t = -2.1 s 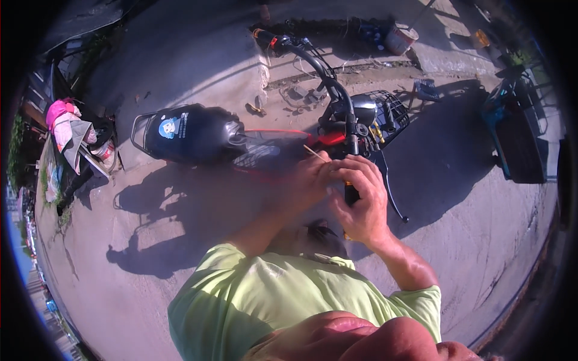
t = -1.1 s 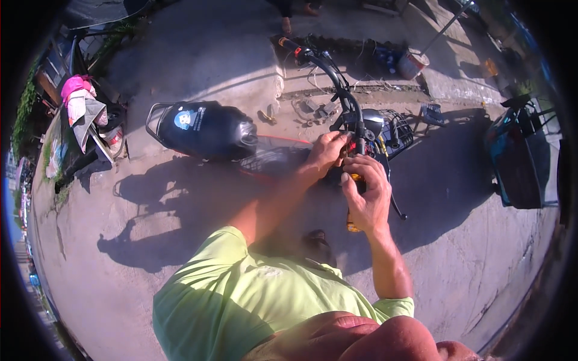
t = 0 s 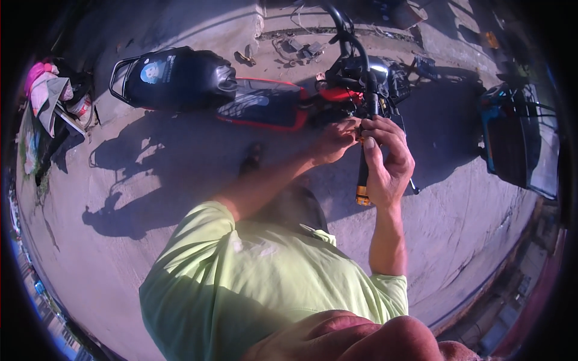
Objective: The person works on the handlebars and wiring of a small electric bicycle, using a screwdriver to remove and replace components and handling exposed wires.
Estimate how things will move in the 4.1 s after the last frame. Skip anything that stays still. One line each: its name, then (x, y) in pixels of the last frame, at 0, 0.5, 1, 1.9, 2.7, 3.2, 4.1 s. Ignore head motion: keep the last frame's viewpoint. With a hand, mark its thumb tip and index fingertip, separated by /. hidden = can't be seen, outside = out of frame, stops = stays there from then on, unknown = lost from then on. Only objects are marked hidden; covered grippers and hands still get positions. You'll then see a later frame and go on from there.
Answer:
left hand: (363, 141)/(369, 126) (352, 132)/(358, 123) (356, 135)/(364, 125) (354, 133)/(358, 129) (346, 135)/(352, 131) (346, 134)/(351, 129) (344, 137)/(343, 138)
right hand: (366, 142)/(367, 133) (365, 146)/(366, 136) (362, 148)/(366, 138) (383, 134)/(362, 149) (378, 129)/(360, 143) (365, 126)/(356, 142) (365, 125)/(355, 142)

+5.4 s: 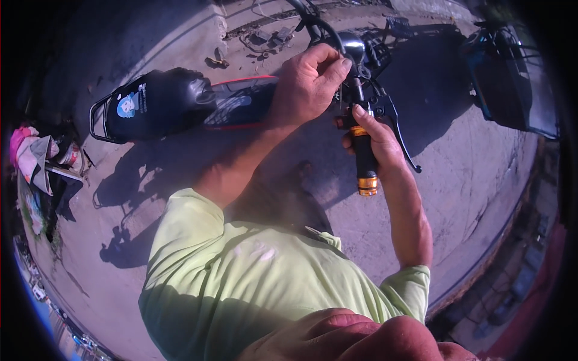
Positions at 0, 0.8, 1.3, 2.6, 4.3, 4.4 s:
black and gold throttle grip: (363, 153) (363, 157) (357, 164) (360, 161) (362, 153) (362, 153)
thin metal hex key: (341, 90) (325, 156) hidden hidden hidden hidden
left hand: (348, 63)/(345, 66) (319, 131)/(324, 145) (318, 116)/(320, 122) (322, 66)/(324, 63) (343, 131)/(342, 140) (344, 133)/(343, 142)
right hand: (354, 106)/(344, 121) (353, 108)/(343, 127) (349, 113)/(335, 131) (353, 110)/(337, 123) (349, 112)/(343, 126) (348, 112)/(342, 127)

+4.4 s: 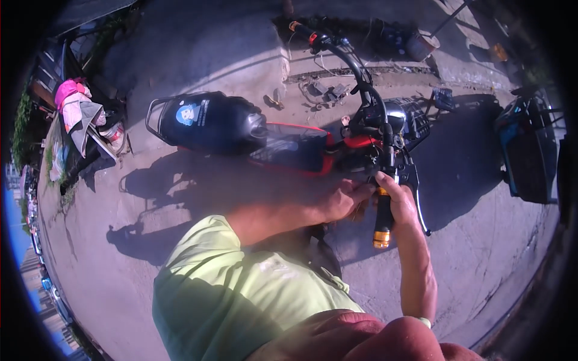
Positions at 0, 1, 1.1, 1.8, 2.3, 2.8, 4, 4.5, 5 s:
black and gold throttle grip: (384, 211) (384, 211) (384, 212) (386, 213) (386, 213) (380, 254) (401, 294) (441, 251) (454, 195)
thin metal hex key: hidden (364, 207) (365, 207) (368, 176) (358, 172) (338, 186) (387, 251) (427, 219) (429, 178)
left hand: (373, 191)/(370, 200) (368, 199)/(370, 201) (370, 204)/(374, 207) (367, 181)/(371, 175) (356, 175)/(356, 172) (338, 173)/(340, 173) (392, 239)/(393, 238) (429, 209)/(429, 209) (426, 173)/(425, 172)
right hand: (380, 174)/(372, 186) (379, 170)/(373, 188) (380, 171)/(373, 187) (385, 170)/(376, 186) (386, 171)/(373, 183) (387, 218)/(378, 211) (413, 274)/(412, 265) (447, 233)/(448, 225) (450, 176)/(449, 174)

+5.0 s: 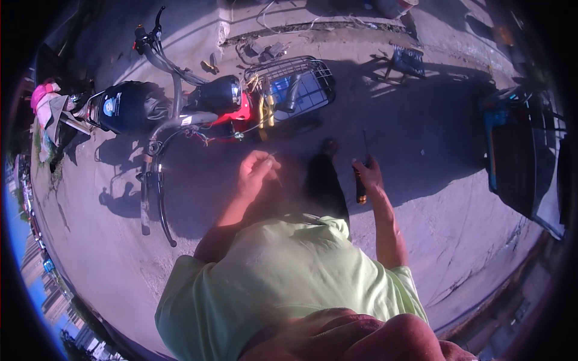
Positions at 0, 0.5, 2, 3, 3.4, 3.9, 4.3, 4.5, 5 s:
black and gold throttle grip: (360, 185) (378, 121) hidden hidden hidden hidden hidden hidden hidden
plain black throttle grip: (292, 95) (292, 95) (222, 246) (158, 250) (150, 250) (148, 257) stops
thin metal hex key: (275, 168) (294, 152) (208, 214) (162, 222) (153, 221) (158, 217) stops
left hand: (268, 161)/(271, 160) (292, 159)/(294, 157) (198, 219)/(198, 214) (154, 216)/(154, 211) (146, 211)/(148, 207) (150, 209)/(152, 204) (151, 205)/(155, 201) stops
right hand: (354, 160)/(362, 156) (368, 104)/(376, 96) (220, 237)/(214, 237) (156, 247)/(156, 240) (149, 245)/(150, 236) (150, 247)/(147, 242) (150, 245)/(146, 242) (147, 244)/(149, 235) (145, 244)/(151, 225)

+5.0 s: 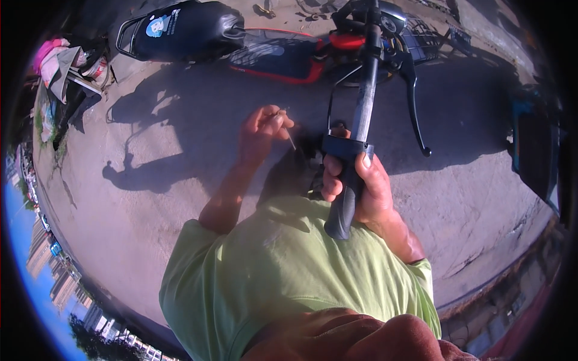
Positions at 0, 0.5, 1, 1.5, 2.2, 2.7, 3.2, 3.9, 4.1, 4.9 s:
plain black throttle grip: (346, 187) (343, 183) (342, 184) (325, 188) (320, 151) (316, 142) (309, 135) (299, 126) (302, 124) (310, 117)
thin metal hex key: (289, 134) (293, 110) (284, 85) (304, 109) (303, 132) hidden hidden (292, 74) (295, 80) (281, 87)
left hand: (277, 116)/(282, 112) (286, 92)/(291, 88) (285, 79)/(291, 78) (294, 110)/(302, 108) (296, 132)/(302, 130) (287, 72)/(294, 69) (272, 61)/(287, 69) (273, 74)/(283, 60) (276, 84)/(285, 70) (240, 74)/(251, 62)
right hand: (366, 154)/(336, 131) (341, 148)/(342, 139) (332, 150)/(351, 147) (312, 166)/(334, 152) (307, 137)/(335, 120) (309, 122)/(331, 106) (308, 115)/(325, 94) (299, 110)/(322, 92) (301, 110)/(329, 91) (299, 115)/(337, 94)

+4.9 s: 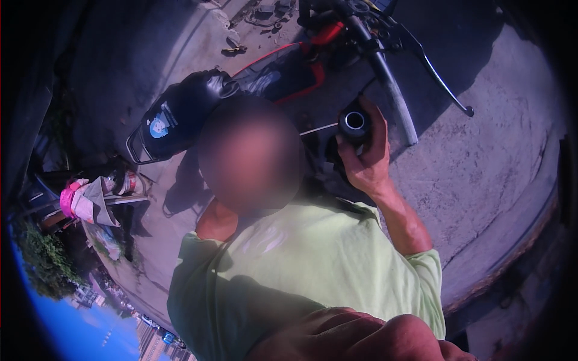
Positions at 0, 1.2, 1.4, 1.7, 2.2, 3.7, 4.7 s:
plain black throttle grip: (354, 135) (369, 135) (376, 141) (387, 154) (396, 167) (397, 106) (407, 109)
thin metal hex key: (316, 130) (333, 123) (343, 127) (352, 137) (355, 146) (347, 70) hidden
left hand: (273, 141)/(274, 126) (293, 126)/(290, 132) (303, 139)/(305, 139) (318, 158)/(326, 149) (321, 150)/(328, 146) (314, 97)/(319, 82) (303, 83)/(310, 69)
right hand: (344, 138)/(363, 100) (361, 142)/(376, 103) (367, 147)/(381, 116) (378, 157)/(396, 117) (386, 168)/(403, 128) (376, 75)/(387, 82) (413, 72)/(408, 86)

